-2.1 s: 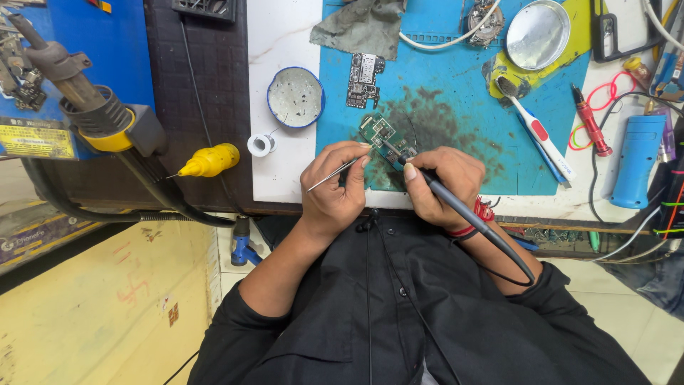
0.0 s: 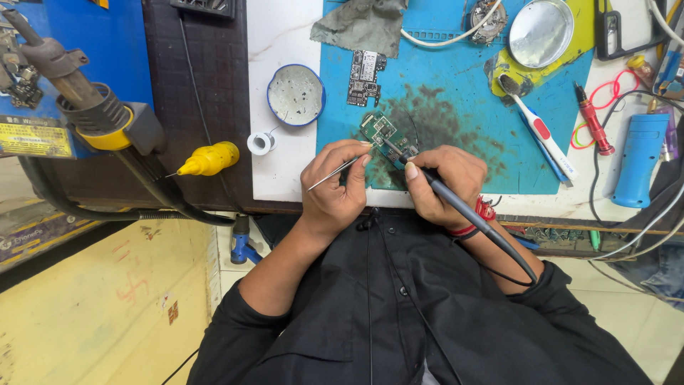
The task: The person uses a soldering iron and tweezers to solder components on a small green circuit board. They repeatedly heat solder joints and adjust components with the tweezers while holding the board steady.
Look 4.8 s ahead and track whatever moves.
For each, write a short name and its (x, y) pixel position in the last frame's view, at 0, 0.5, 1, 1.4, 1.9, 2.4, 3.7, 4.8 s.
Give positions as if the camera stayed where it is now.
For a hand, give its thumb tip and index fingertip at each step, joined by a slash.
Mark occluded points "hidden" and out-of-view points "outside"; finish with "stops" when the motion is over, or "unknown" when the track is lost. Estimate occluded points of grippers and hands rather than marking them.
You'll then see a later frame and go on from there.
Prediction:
soldering iron with grey handle: (445, 195) (444, 194) (444, 194) (444, 193) (444, 194) (444, 193) (442, 173) (438, 193)
metal tweezers: (338, 171) (338, 172) (338, 172) (338, 172) (338, 171) (338, 170) (316, 149) (333, 164)
right hand: (410, 163)/(417, 163) (410, 164)/(417, 164) (411, 164)/(417, 164) (409, 163)/(416, 161) (409, 163)/(416, 161) (411, 162)/(416, 162) (418, 160)/(438, 130) (404, 164)/(411, 162)

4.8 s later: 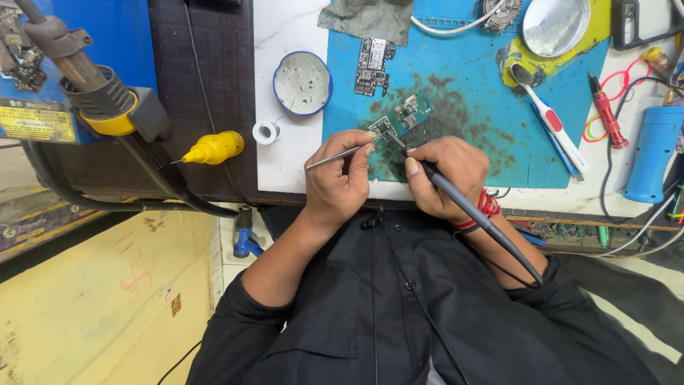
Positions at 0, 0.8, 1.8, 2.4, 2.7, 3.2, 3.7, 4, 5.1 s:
metal tweezers: (339, 156) (340, 159) (340, 158) (282, 131) (280, 112) (276, 112) (267, 115) (264, 119) (339, 133)
left hand: (369, 143)/(367, 136) (370, 145)/(367, 138) (371, 144)/(367, 137) (310, 111)/(302, 95) (305, 96)/(299, 80) (304, 97)/(301, 85) (294, 98)/(291, 88) (299, 102)/(294, 96) (369, 134)/(371, 125)

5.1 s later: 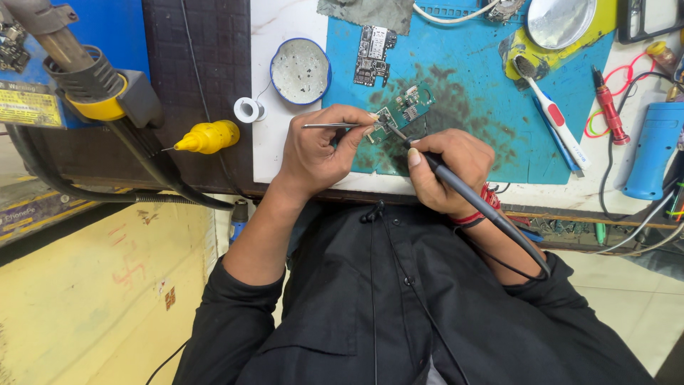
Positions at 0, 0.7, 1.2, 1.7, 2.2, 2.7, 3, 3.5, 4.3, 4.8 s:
soldering iron with grey handle: (449, 178) (448, 178) (448, 177) (448, 177) (448, 179) (448, 178) (449, 177) (443, 165) (451, 175) (452, 174)
metal tweezers: (338, 125) (341, 127) (339, 128) (339, 125) (339, 125) (339, 124) (338, 123) (320, 123) (339, 144) (339, 144)
left hand: (368, 126)/(370, 117) (370, 129)/(372, 121) (369, 127)/(371, 119) (369, 127)/(371, 118) (369, 126)/(371, 117) (369, 126)/(371, 117) (369, 125)/(369, 115) (354, 122)/(351, 113) (369, 137)/(366, 128) (372, 137)/(367, 129)
right hand: (414, 148)/(420, 146) (414, 149)/(421, 147) (414, 148)/(420, 146) (413, 149)/(419, 146) (414, 148)/(419, 146) (414, 148)/(420, 146) (415, 148)/(421, 146) (409, 138)/(426, 123) (417, 147)/(422, 146) (419, 147)/(425, 146)

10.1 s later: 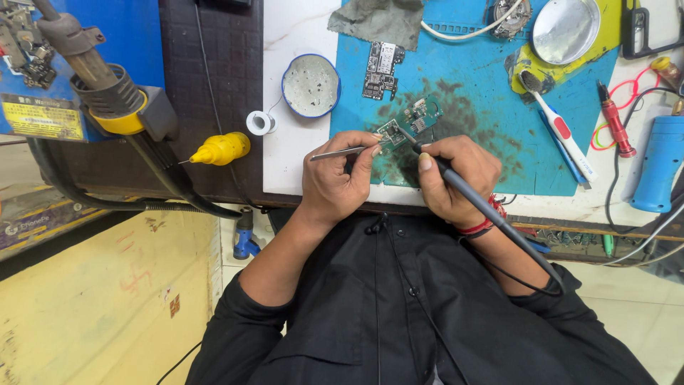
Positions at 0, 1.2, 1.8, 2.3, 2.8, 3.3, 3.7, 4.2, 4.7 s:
soldering iron with grey handle: (456, 181) (457, 182) (456, 184) (456, 184) (459, 180) (419, 161) (451, 164) (467, 180) (463, 186)
metal tweezers: (343, 152) (343, 153) (343, 153) (343, 152) (342, 147) (338, 128) (325, 127) (348, 149) (350, 156)
small green circuit board: (406, 122) (407, 122) (407, 122) (406, 122) (406, 120) (392, 124) (397, 135) (398, 142) (398, 145)
left hand: (377, 146)/(373, 139) (377, 146)/(371, 139) (377, 147)/(372, 139) (377, 147)/(373, 139) (373, 142)/(371, 136) (369, 127)/(368, 123) (361, 123)/(358, 119) (381, 140)/(375, 132) (381, 146)/(376, 138)
right hand: (426, 151)/(429, 150) (424, 153)/(430, 152) (425, 154)/(429, 153) (424, 153)/(428, 152) (428, 151)/(432, 142) (404, 139)/(402, 105) (418, 143)/(443, 112) (430, 154)/(434, 153) (425, 159)/(430, 157)

